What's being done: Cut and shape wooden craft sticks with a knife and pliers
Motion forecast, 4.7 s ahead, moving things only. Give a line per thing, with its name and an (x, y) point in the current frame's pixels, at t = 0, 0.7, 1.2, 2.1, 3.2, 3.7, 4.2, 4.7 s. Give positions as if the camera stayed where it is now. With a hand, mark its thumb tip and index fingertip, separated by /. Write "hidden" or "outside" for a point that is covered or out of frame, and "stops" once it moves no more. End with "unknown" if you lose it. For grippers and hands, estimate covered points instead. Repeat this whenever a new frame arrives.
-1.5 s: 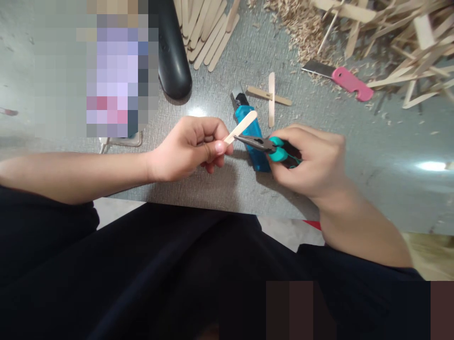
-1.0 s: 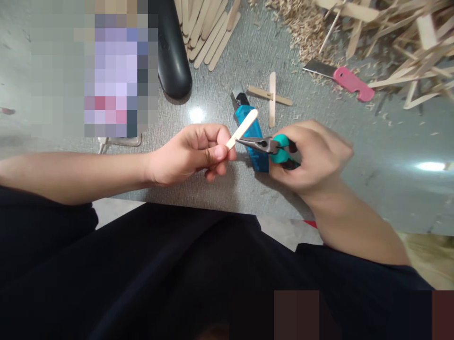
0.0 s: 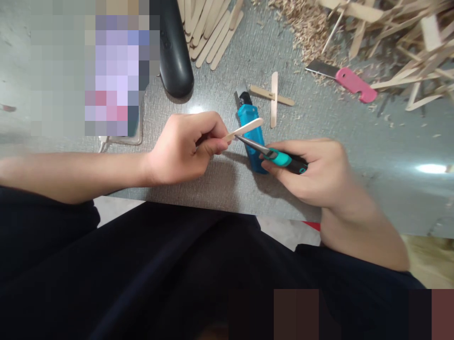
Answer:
notched wooden craft stick: (237, 133) (230, 112) (238, 123) (239, 126) (239, 134) (241, 131) (233, 118) (236, 121)
needle-nose pliers with teal and black handles: (272, 155) (281, 138) (272, 145) (274, 147) (281, 139) (276, 149) (275, 140) (271, 145)
left hand: (224, 142)/(216, 151) (255, 128)/(220, 134) (246, 140)/(226, 145) (247, 143)/(226, 148) (256, 153)/(230, 156) (254, 147)/(225, 149) (249, 136)/(222, 140) (237, 138)/(227, 141)
right hand: (262, 163)/(257, 164) (272, 154)/(268, 143) (264, 155)/(260, 148) (269, 155)/(265, 152) (273, 148)/(277, 125) (267, 155)/(261, 156) (267, 147)/(265, 143) (264, 155)/(259, 148)

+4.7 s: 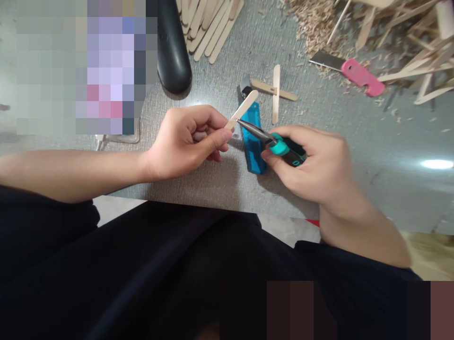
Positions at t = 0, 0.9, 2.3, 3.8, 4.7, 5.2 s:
notched wooden craft stick: (236, 117) (235, 119) (226, 102) (237, 117) stops
needle-nose pliers with teal and black handles: (272, 142) (276, 135) (278, 129) (273, 143) (273, 145) (275, 139)
left hand: (236, 135)/(226, 139) (268, 135)/(227, 141) (241, 109)/(220, 122) (240, 139)/(228, 139) (247, 140)/(227, 143) (258, 137)/(227, 141)
right hand: (264, 153)/(259, 145) (275, 147)/(274, 138) (281, 137)/(281, 129) (262, 151)/(260, 144) (263, 152)/(261, 148) (274, 150)/(270, 139)

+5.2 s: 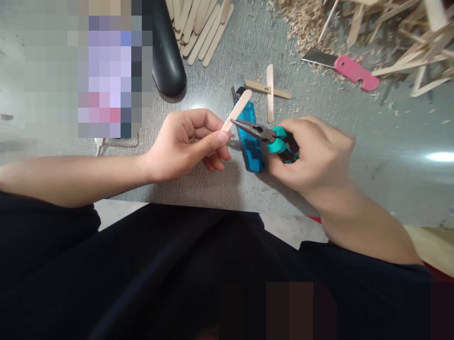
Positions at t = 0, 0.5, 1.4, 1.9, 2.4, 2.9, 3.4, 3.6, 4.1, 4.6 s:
notched wooden craft stick: (231, 119) (232, 121) (232, 121) (226, 111) (242, 132) (241, 136) (242, 140) stops
needle-nose pliers with teal and black handles: (271, 137) (269, 149) (269, 148) (279, 142) (275, 146) (277, 150) (279, 153) (278, 156) (279, 160) (277, 161)
left hand: (251, 136)/(223, 141) (226, 135)/(221, 145) (223, 135)/(219, 143) (241, 125)/(217, 136) (255, 129)/(221, 145) (254, 131)/(220, 144) (261, 136)/(221, 152) (265, 135)/(223, 155) (259, 150)/(228, 159) (250, 162)/(224, 159)
right hand: (271, 149)/(267, 138) (257, 161)/(265, 167) (256, 161)/(265, 166) (265, 157)/(264, 153) (266, 156)/(256, 148) (266, 162)/(255, 150) (265, 168)/(256, 156) (263, 171)/(256, 162) (260, 174)/(250, 169) (259, 176)/(253, 173)

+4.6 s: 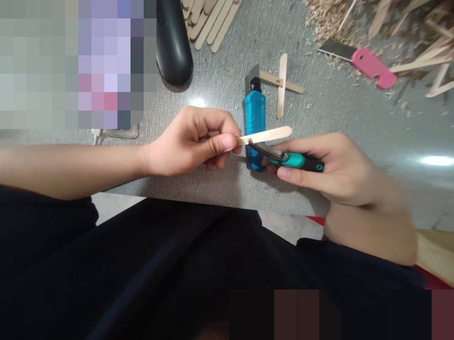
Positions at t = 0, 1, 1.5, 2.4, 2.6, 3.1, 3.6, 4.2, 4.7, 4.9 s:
notched wooden craft stick: (253, 138) (252, 137) (252, 142) (246, 151) (245, 148) (246, 133) (244, 130) (251, 124) (250, 137) (249, 144)
needle-nose pliers with teal and black handles: (284, 159) (284, 161) (286, 163) (284, 165) (280, 165) (281, 148) (274, 157) (280, 147) (286, 152) (285, 156)
left hand: (264, 159)/(231, 155) (268, 158)/(232, 160) (267, 173)/(233, 165) (264, 176)/(227, 166) (269, 175)/(226, 163) (268, 148)/(227, 152) (258, 145)/(221, 148) (261, 129)/(230, 143) (257, 137)/(232, 149) (241, 140)/(231, 154)
right hand: (266, 174)/(257, 170) (267, 181)/(257, 173) (265, 182)/(269, 180) (256, 176)/(256, 175) (253, 179)/(254, 178) (271, 159)/(266, 154) (254, 165)/(256, 165) (267, 158)/(258, 150) (267, 164)/(258, 153) (267, 168)/(257, 159)

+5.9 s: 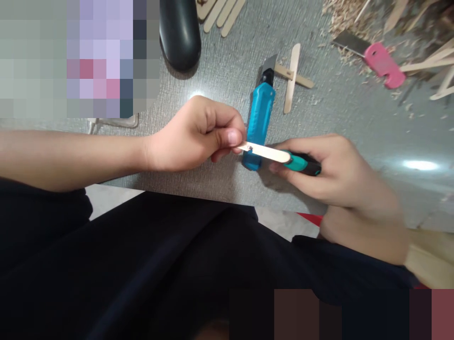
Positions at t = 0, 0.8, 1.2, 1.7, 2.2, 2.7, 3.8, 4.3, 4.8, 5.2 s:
notched wooden craft stick: (253, 148) (256, 127) (258, 134) (257, 149) (258, 139) (251, 153) (248, 155) (257, 145) (258, 132) (257, 116)
needle-nose pliers with teal and black handles: (288, 161) (290, 144) (291, 151) (291, 157) (290, 158) (287, 164) (279, 165) (280, 161) (292, 143) (302, 128)
left hand: (271, 154)/(233, 155) (272, 130)/(234, 141) (282, 137)/(235, 144) (285, 159)/(234, 156) (283, 144)/(234, 147) (252, 148)/(231, 157) (241, 149)/(228, 160) (294, 142)/(231, 154) (276, 142)/(229, 146) (275, 121)/(227, 135)
right hand: (267, 168)/(267, 173) (272, 150)/(263, 149) (272, 159)/(268, 155) (269, 173)/(257, 165) (271, 169)/(255, 159) (269, 173)/(257, 169) (261, 173)/(262, 176) (256, 165)/(255, 170) (298, 148)/(287, 141) (302, 136)/(289, 131)

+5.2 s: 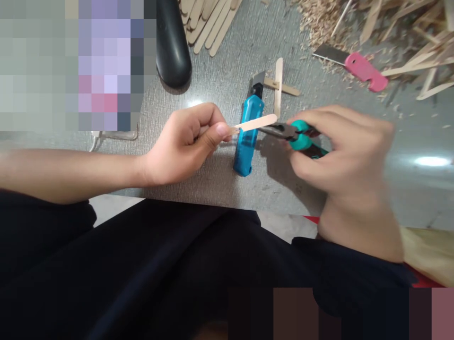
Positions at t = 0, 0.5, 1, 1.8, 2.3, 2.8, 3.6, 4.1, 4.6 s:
notched wooden craft stick: (243, 127) (248, 139) (248, 147) (243, 155) (245, 152) (246, 151) (246, 128) (249, 145) (249, 155)
needle-nose pliers with teal and black handles: (292, 133) (283, 150) (284, 157) (281, 167) (285, 149) (284, 159) (284, 148) (284, 156) (284, 164)
left hand: (258, 132)/(219, 144) (263, 137)/(228, 150) (267, 156)/(230, 152) (254, 165)/(224, 159) (254, 167)/(221, 161) (266, 160)/(225, 158) (261, 128)/(229, 141) (262, 151)/(229, 151) (269, 162)/(231, 160)
right hand: (293, 141)/(280, 136) (262, 155)/(256, 152) (264, 167)/(257, 164) (257, 181)/(250, 178) (272, 160)/(270, 160) (268, 167)/(257, 160) (267, 157)/(261, 150) (266, 163)/(257, 154) (265, 174)/(253, 167)

